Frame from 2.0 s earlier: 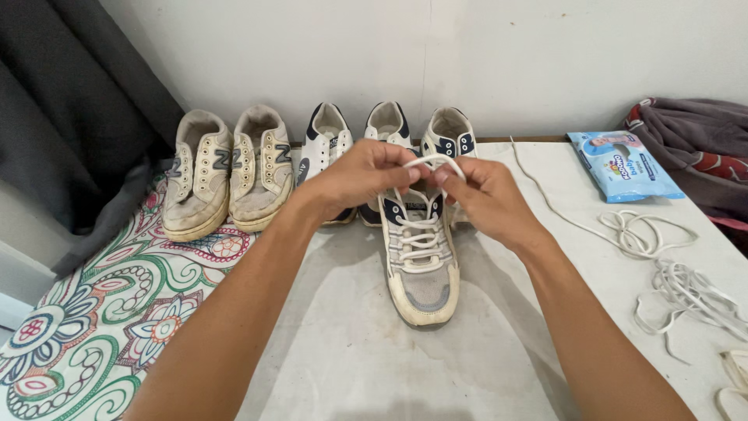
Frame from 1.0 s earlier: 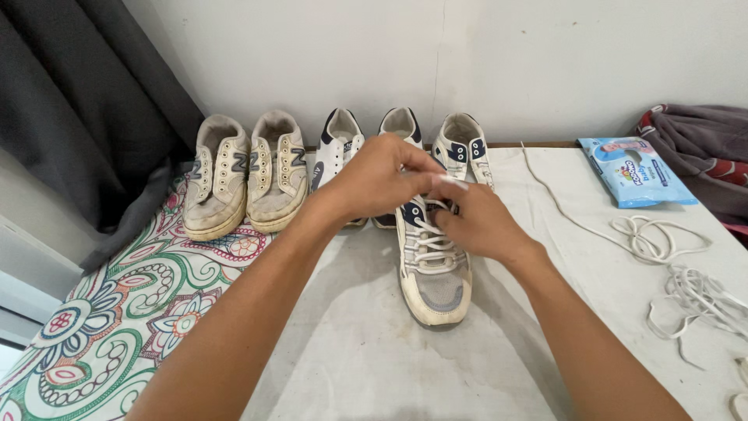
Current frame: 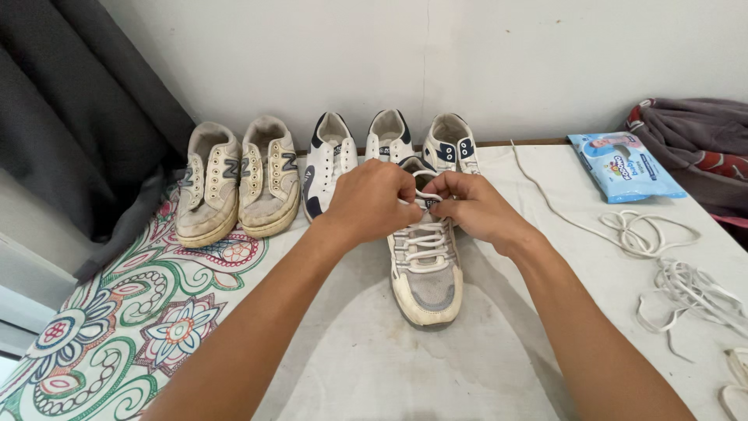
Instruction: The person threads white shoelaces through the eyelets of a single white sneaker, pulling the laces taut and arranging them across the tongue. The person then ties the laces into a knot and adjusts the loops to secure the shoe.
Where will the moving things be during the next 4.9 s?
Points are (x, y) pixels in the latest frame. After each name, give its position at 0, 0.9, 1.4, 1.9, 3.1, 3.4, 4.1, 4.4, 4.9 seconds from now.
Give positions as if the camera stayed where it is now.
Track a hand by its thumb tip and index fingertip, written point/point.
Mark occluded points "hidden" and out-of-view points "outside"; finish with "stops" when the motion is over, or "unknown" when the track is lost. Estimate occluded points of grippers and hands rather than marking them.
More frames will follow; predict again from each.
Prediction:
left hand: (412, 211)/(401, 208) (428, 220)/(418, 213) (414, 223)/(408, 214) (413, 221)/(404, 213) (407, 209)/(399, 208) (411, 215)/(403, 210) (409, 222)/(408, 206) (411, 213)/(409, 205) (414, 216)/(408, 208)
right hand: (438, 211)/(425, 198) (446, 204)/(431, 190) (445, 207)/(440, 185) (432, 218)/(428, 211) (430, 218)/(433, 215) (428, 220)/(433, 211) (444, 217)/(435, 212) (432, 218)/(430, 208) (430, 224)/(428, 217)

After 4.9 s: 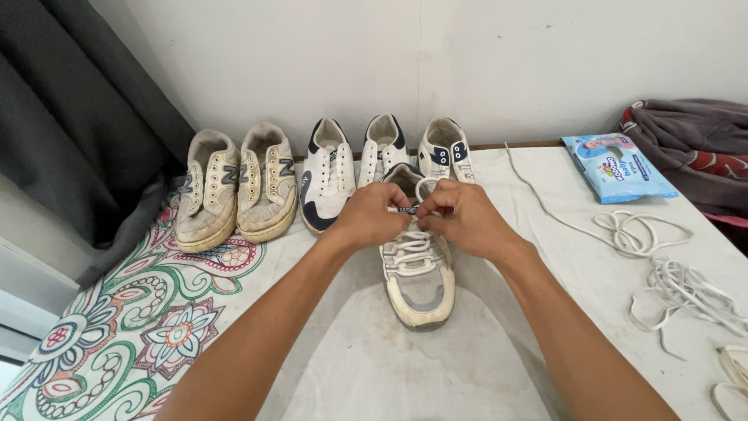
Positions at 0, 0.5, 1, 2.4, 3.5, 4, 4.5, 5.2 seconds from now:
left hand: (407, 219)/(402, 211) (412, 214)/(410, 207) (413, 220)/(410, 204) (408, 220)/(406, 208) (405, 210)/(413, 213) stops
right hand: (422, 227)/(421, 220) (431, 213)/(432, 207) (524, 148)/(531, 146) (437, 200)/(423, 192) (580, 111)/(587, 101) (417, 197)/(412, 189) (425, 212)/(420, 208) (434, 212)/(422, 199)

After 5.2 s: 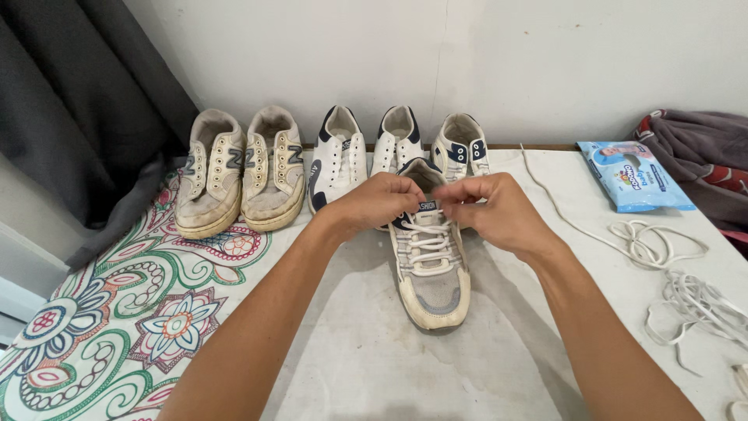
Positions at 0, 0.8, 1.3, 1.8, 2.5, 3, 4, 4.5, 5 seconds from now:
left hand: (418, 203)/(422, 210) (427, 207)/(425, 213) (423, 211)/(424, 214) (426, 205)/(425, 212) (427, 203)/(421, 214) (407, 211)/(404, 207) (406, 222)/(404, 209) (411, 221)/(411, 213) (410, 224)/(401, 213)
right hand: (449, 212)/(437, 198) (448, 207)/(449, 201) (448, 212)/(449, 207) (440, 215)/(440, 215) (442, 220)/(443, 215) (441, 221)/(447, 222) stops

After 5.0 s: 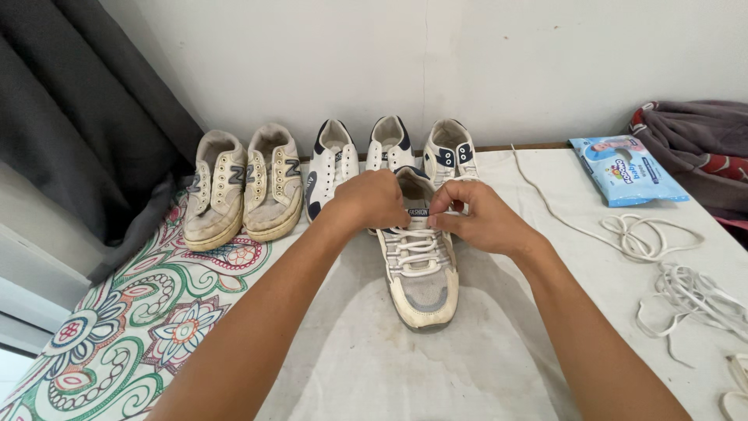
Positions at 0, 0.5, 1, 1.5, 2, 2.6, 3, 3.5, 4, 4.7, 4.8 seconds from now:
left hand: (401, 226)/(393, 216) (398, 203)/(394, 206) (311, 133)/(316, 141) (305, 138)/(307, 143) (404, 185)/(400, 189) (394, 222)/(402, 202) (391, 221)/(393, 209) (395, 224)/(396, 215) (391, 222)/(388, 221) (336, 180)/(338, 188) (322, 173)/(325, 182)
right hand: (431, 224)/(439, 222) (424, 234)/(430, 204) (421, 241)/(426, 200) (423, 212)/(422, 208) (414, 193)/(414, 180) (426, 211)/(427, 209) (420, 219)/(417, 216) (412, 223)/(407, 219) (414, 226)/(406, 208) stops

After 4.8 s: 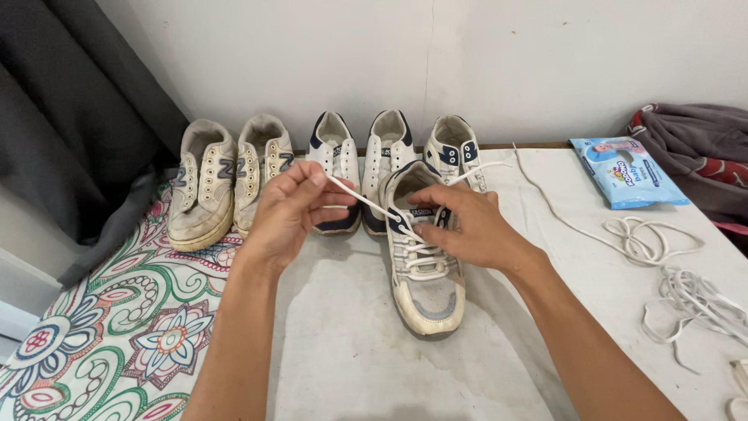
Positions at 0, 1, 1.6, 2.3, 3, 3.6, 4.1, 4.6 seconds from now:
white shoelace: (415, 236) (424, 239) (425, 240) (434, 236) (444, 227) (428, 237) (433, 237) (442, 238)
left hand: (320, 171)/(323, 181) (397, 225)/(391, 219) (397, 217)/(392, 213) (423, 231)/(434, 213) (431, 234)/(433, 202) (431, 201)/(433, 192) (432, 215)/(431, 209) (444, 218)/(446, 214)
right hand: (418, 234)/(411, 203) (433, 215)/(416, 202) (463, 221)/(436, 194) (455, 200)/(448, 194) (541, 123)/(531, 115) (441, 189)/(448, 186) (451, 209)/(446, 207) (452, 209)/(454, 203)

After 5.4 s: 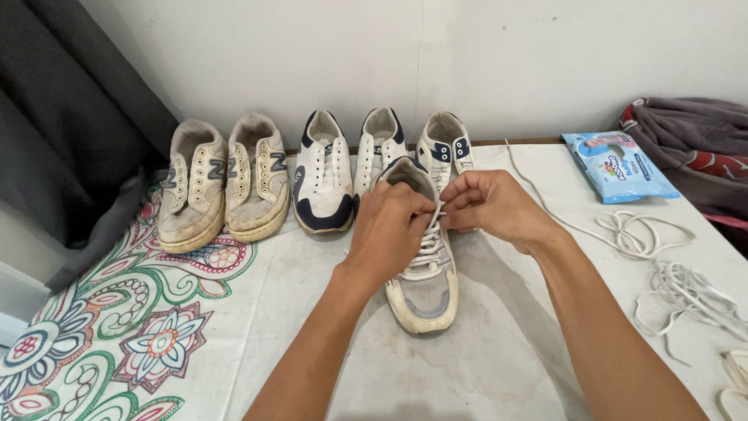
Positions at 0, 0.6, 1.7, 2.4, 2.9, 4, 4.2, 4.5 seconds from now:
left hand: (427, 217)/(432, 213) (416, 225)/(422, 192) (398, 206)/(413, 192) (393, 208)/(411, 193) (394, 227)/(379, 221) (390, 219)/(392, 199) (400, 233)/(410, 214) (400, 236)/(399, 221)
right hand: (447, 218)/(444, 202) (455, 215)/(454, 216) (506, 176)/(501, 153) (428, 202)/(436, 211) (445, 217)/(451, 201) (444, 213)/(433, 193) (426, 218)/(419, 211) (436, 242)/(431, 217)

